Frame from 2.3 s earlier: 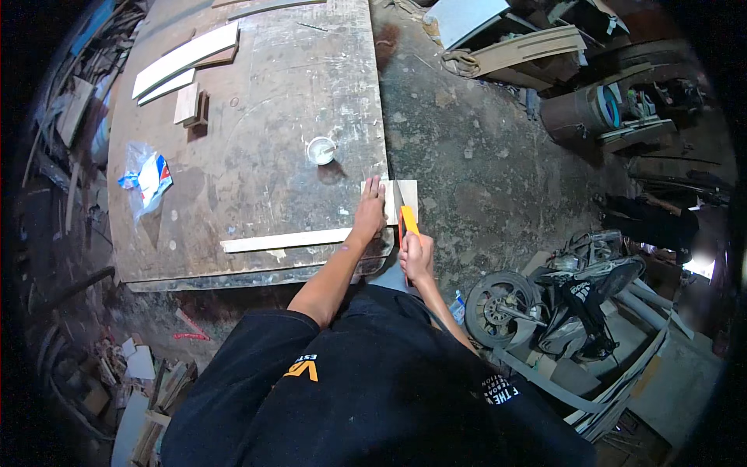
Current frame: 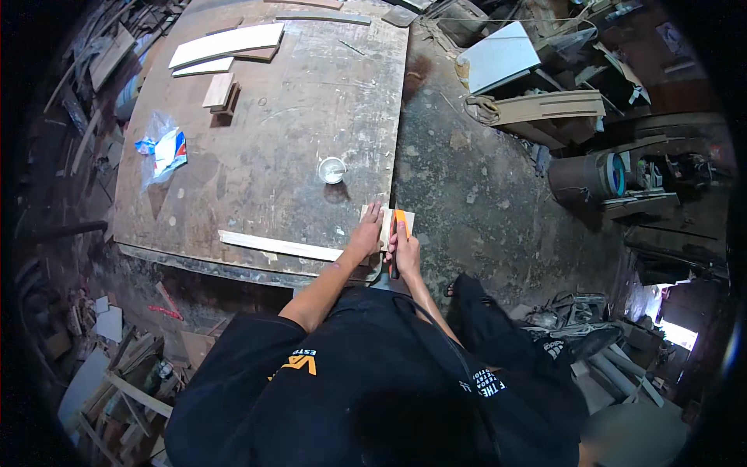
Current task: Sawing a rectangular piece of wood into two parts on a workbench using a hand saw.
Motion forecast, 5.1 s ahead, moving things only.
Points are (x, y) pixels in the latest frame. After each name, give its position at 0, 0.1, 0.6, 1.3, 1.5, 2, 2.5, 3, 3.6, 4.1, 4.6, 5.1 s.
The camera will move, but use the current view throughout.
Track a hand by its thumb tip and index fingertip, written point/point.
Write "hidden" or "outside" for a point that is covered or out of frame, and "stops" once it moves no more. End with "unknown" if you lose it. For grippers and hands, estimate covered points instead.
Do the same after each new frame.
hand saw with orange and yellow handle: (397, 222) (398, 222) (400, 225) (399, 220) (402, 229) (397, 224) (401, 235) (399, 222) (399, 228) (396, 230) (401, 240) (399, 240)
right hand: (403, 222)/(393, 242) (405, 223)/(395, 243) (411, 225)/(402, 243) (409, 223)/(402, 242) (415, 234)/(406, 251) (407, 233)/(399, 250) (408, 245)/(401, 263) (409, 231)/(400, 250) (403, 241)/(396, 258) (404, 239)/(394, 258) (413, 244)/(402, 261) (409, 254)/(398, 271)

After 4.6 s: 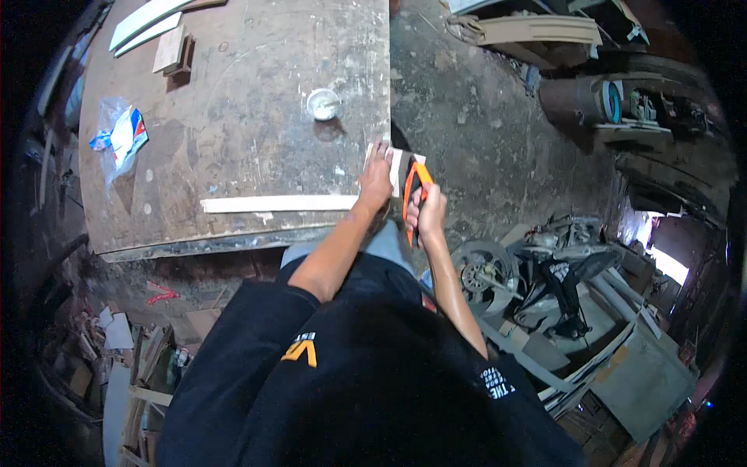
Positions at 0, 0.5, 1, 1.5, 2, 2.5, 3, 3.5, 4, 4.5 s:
hand saw with orange and yellow handle: (416, 174) (414, 175) (409, 170) (411, 169) (407, 163) (416, 186) (412, 158) (409, 176) (412, 179) (412, 159)
right hand: (430, 178)/(419, 198) (427, 190)/(417, 209) (422, 184)/(412, 204) (422, 180)/(412, 202) (417, 174)/(409, 195) (428, 199)/(419, 221) (419, 173)/(415, 191) (421, 189)/(414, 212) (423, 190)/(415, 213) (423, 175)/(413, 194)

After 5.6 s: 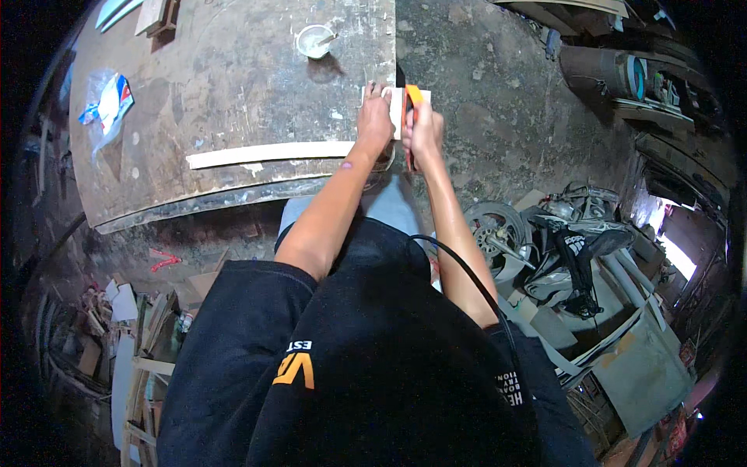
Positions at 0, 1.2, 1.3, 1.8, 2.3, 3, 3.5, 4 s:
hand saw with orange and yellow handle: (411, 98) (406, 117) (411, 135) (416, 104) (406, 114) (412, 111) (409, 104) (415, 123)
left hand: (384, 113)/(389, 92) (380, 109)/(382, 96) (373, 112)/(379, 95) (385, 104)/(388, 97) (375, 117)/(381, 94) (391, 138)/(382, 92) stops
right hand: (418, 115)/(413, 137) (420, 123)/(410, 146) (422, 144)/(412, 169) (426, 95)/(418, 120) (411, 124)/(407, 139) (409, 127)/(429, 120) (396, 128)/(407, 138) (404, 148)/(411, 154)

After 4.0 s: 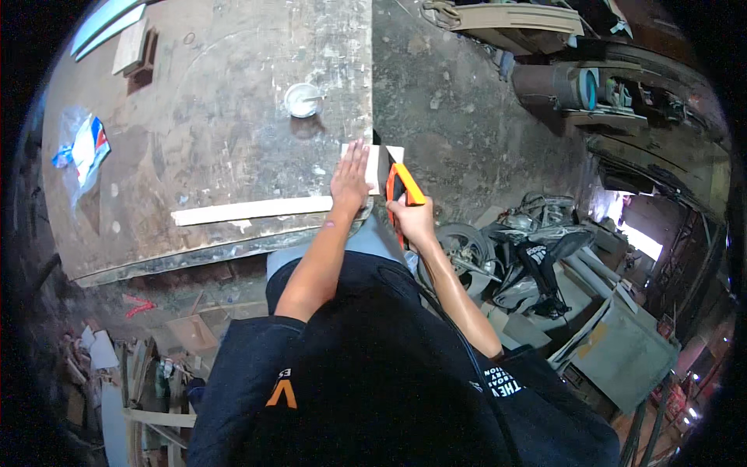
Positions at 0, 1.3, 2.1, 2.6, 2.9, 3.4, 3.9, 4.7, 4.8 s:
hand saw with orange and yellow handle: (400, 176) (397, 181) (393, 173) (397, 166) (392, 169) (394, 163) (396, 185) (392, 169) (392, 169)
right hand: (390, 199)/(398, 206) (385, 211)/(396, 218) (379, 200)/(390, 208) (384, 188)/(395, 198) (381, 193)/(390, 204) (382, 192)/(393, 203) (381, 211)/(393, 222) (377, 195)/(391, 209) (376, 193)/(389, 208)

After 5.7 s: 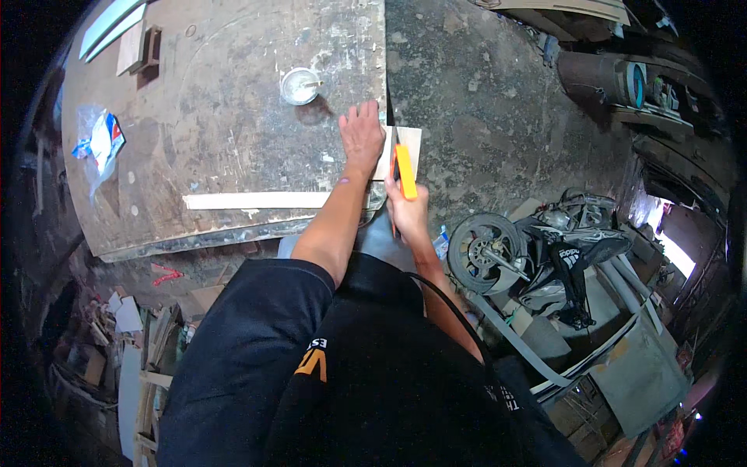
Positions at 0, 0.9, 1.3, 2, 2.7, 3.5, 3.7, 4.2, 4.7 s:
hand saw with orange and yellow handle: (402, 156) (407, 155) (399, 172) (402, 158) (404, 151) (401, 180) (409, 144) (401, 171) (409, 171)
right hand: (390, 186)/(399, 207) (389, 175)/(399, 197) (378, 200)/(396, 218) (381, 196)/(398, 212) (383, 178)/(397, 191) (378, 208)/(397, 226) (383, 175)/(397, 191) (376, 200)/(394, 215) (402, 197)/(408, 200)

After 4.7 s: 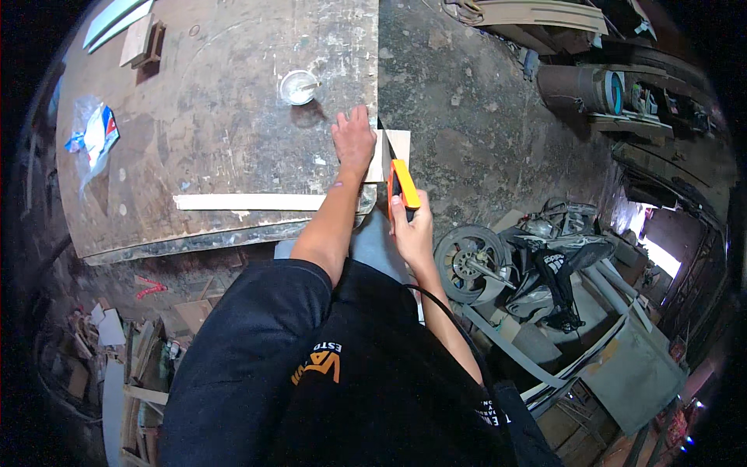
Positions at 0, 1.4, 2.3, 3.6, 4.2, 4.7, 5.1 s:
hand saw with orange and yellow handle: (399, 172) (397, 163) (398, 188) (401, 176) (398, 160) (393, 157) (394, 155)
left hand: (365, 128)/(362, 116) (365, 129)/(362, 118) (361, 127)/(359, 117) (367, 132)/(365, 121) (369, 154)/(363, 123) (378, 155)/(366, 123) (378, 167)/(368, 128)
right hand: (393, 196)/(398, 200) (384, 201)/(389, 207) (384, 220)/(392, 230) (386, 207)/(396, 216) (389, 174)/(387, 188) (386, 172)/(390, 183) (380, 170)/(394, 186)

